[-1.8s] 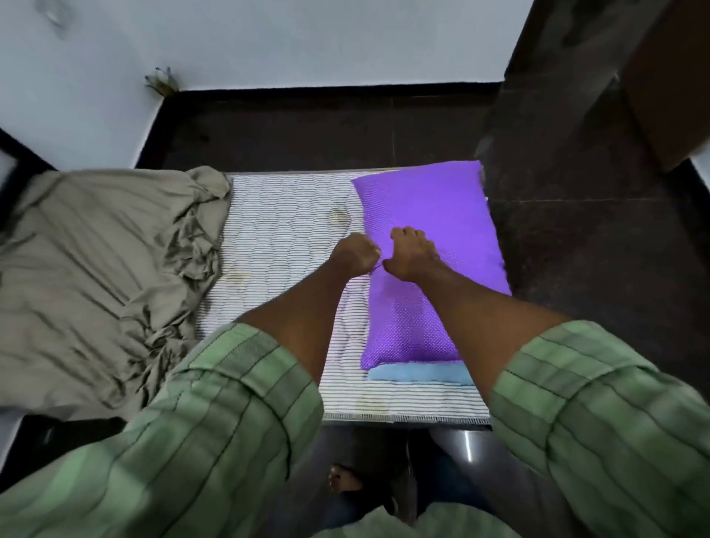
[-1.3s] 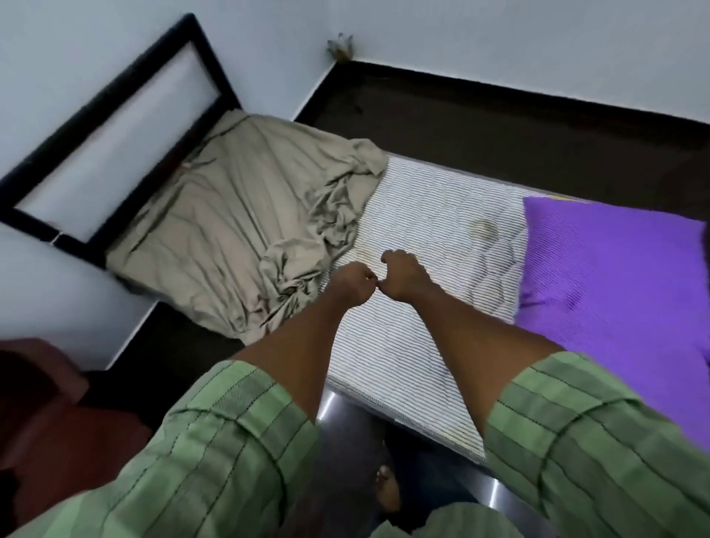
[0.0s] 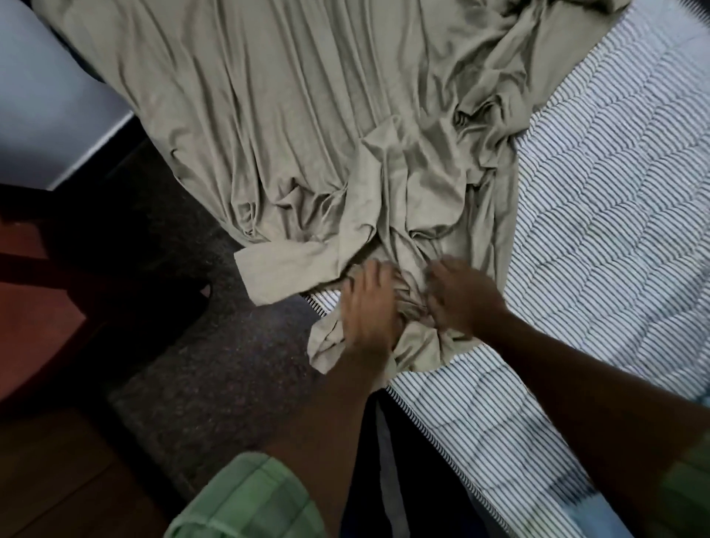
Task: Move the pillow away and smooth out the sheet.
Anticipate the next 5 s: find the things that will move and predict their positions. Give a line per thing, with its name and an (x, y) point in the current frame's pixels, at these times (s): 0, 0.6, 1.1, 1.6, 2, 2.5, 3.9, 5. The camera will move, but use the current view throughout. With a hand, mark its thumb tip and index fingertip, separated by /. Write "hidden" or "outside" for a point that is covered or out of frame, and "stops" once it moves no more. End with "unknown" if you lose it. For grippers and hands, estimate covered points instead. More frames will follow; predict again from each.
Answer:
grey-beige bed sheet: (344, 144) (375, 181) (369, 185) (369, 189) (372, 162) (370, 129) (395, 88) (480, 58)
left hand: (391, 310)/(384, 276) (396, 310)/(382, 280) (405, 340)/(405, 339) (377, 328)/(371, 308) (436, 254)/(426, 241) (504, 147)/(493, 137) (571, 77)/(547, 83) (627, 114)/(628, 100)
right hand: (429, 298)/(429, 275) (438, 295)/(435, 271) (443, 334)/(439, 326) (407, 328)/(398, 312) (475, 251)/(472, 239) (512, 161)/(517, 168) (556, 75)/(542, 83) (689, 153)/(677, 134)

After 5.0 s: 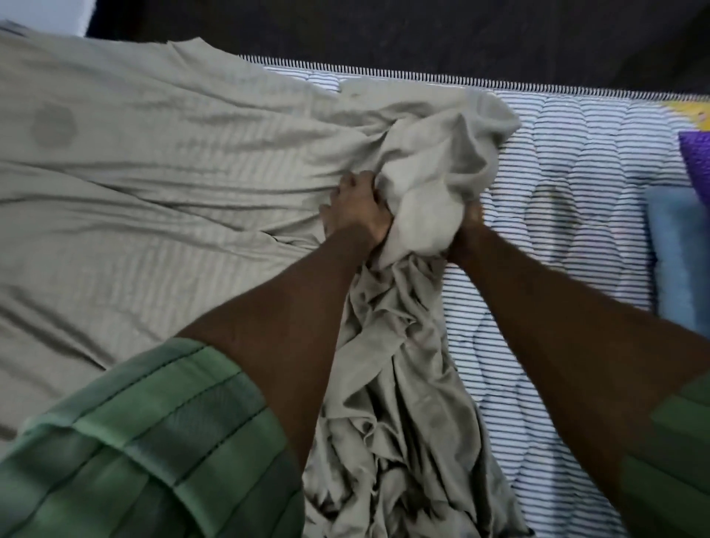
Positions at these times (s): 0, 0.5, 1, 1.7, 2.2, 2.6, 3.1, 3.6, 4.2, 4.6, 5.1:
grey-beige bed sheet: (233, 211) (269, 217) (323, 206) (377, 239) (398, 284) (402, 331) (418, 435) (436, 507) (420, 529) (394, 536) (339, 520)
left hand: (379, 202)/(372, 184) (355, 203)/(336, 180) (461, 210)/(441, 212) (494, 258)/(494, 220) (565, 354)/(527, 324) (567, 446)/(543, 409) outside/(569, 513) outside outside outside outside
right hand: (457, 193)/(434, 186) (546, 155)/(527, 169) (562, 153)/(555, 156) (632, 215)/(671, 213) (623, 377)/(648, 372) (570, 444)/(594, 433) outside outside outside outside outside

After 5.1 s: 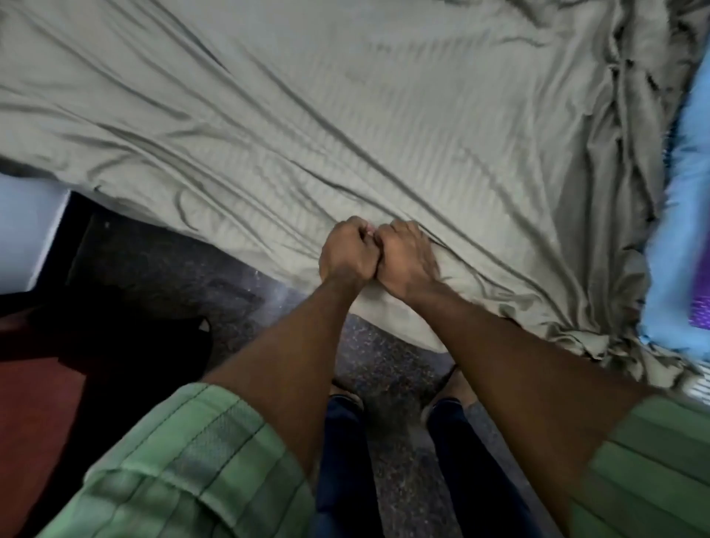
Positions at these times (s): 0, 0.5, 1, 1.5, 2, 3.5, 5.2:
grey-beige bed sheet: (377, 133) (245, 71) (153, 44) (54, 11) (33, 24) outside hidden
left hand: (367, 232)/(371, 235) (179, 194)/(190, 198) (59, 134)/(70, 137) outside outside outside unknown
right hand: (379, 249)/(377, 240) (213, 205)/(221, 207) (87, 141)/(91, 124) outside/(4, 109) outside outside unknown

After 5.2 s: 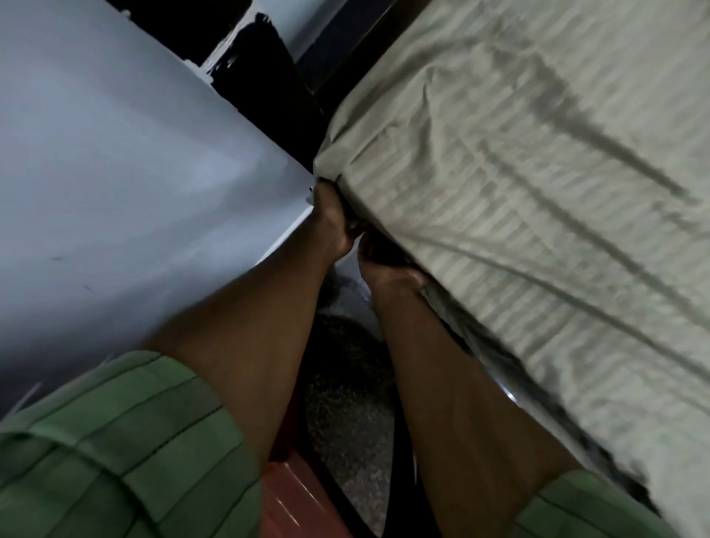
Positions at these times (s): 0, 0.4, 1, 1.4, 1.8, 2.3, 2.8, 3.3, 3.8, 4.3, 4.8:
grey-beige bed sheet: hidden hidden (553, 202) (605, 191) (626, 130) (621, 111) (624, 122) (595, 177) (609, 173) outside outside

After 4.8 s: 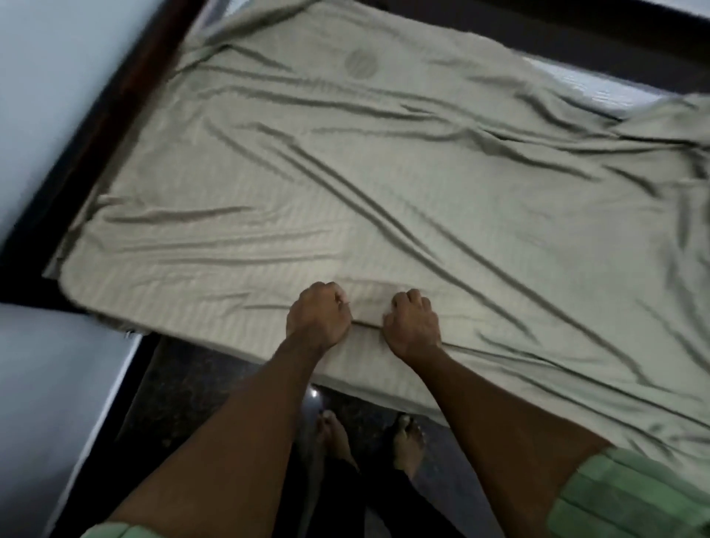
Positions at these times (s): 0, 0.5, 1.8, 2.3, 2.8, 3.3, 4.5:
grey-beige bed sheet: (399, 211) (541, 253) outside outside outside outside outside
left hand: (341, 304)/(347, 303) (501, 353)/(512, 358) outside outside outside outside (623, 127)/(615, 114)
right hand: (388, 310)/(395, 301) (536, 365)/(540, 344) outside outside outside outside (652, 128)/(646, 122)

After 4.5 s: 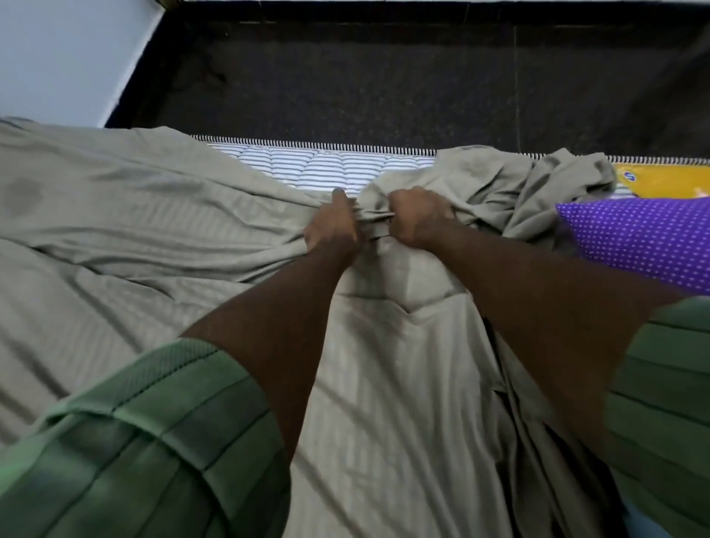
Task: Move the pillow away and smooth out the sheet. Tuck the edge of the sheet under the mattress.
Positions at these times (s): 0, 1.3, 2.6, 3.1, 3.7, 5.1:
grey-beige bed sheet: (322, 277) (311, 302) hidden hidden hidden outside
stack of purple and light blue pillows: (649, 244) (649, 244) outside outside outside (261, 403)
left hand: (352, 224)/(343, 205) (457, 264)/(460, 255) outside outside unknown
right hand: (394, 219)/(397, 205) (496, 248)/(503, 217) outside outside unknown

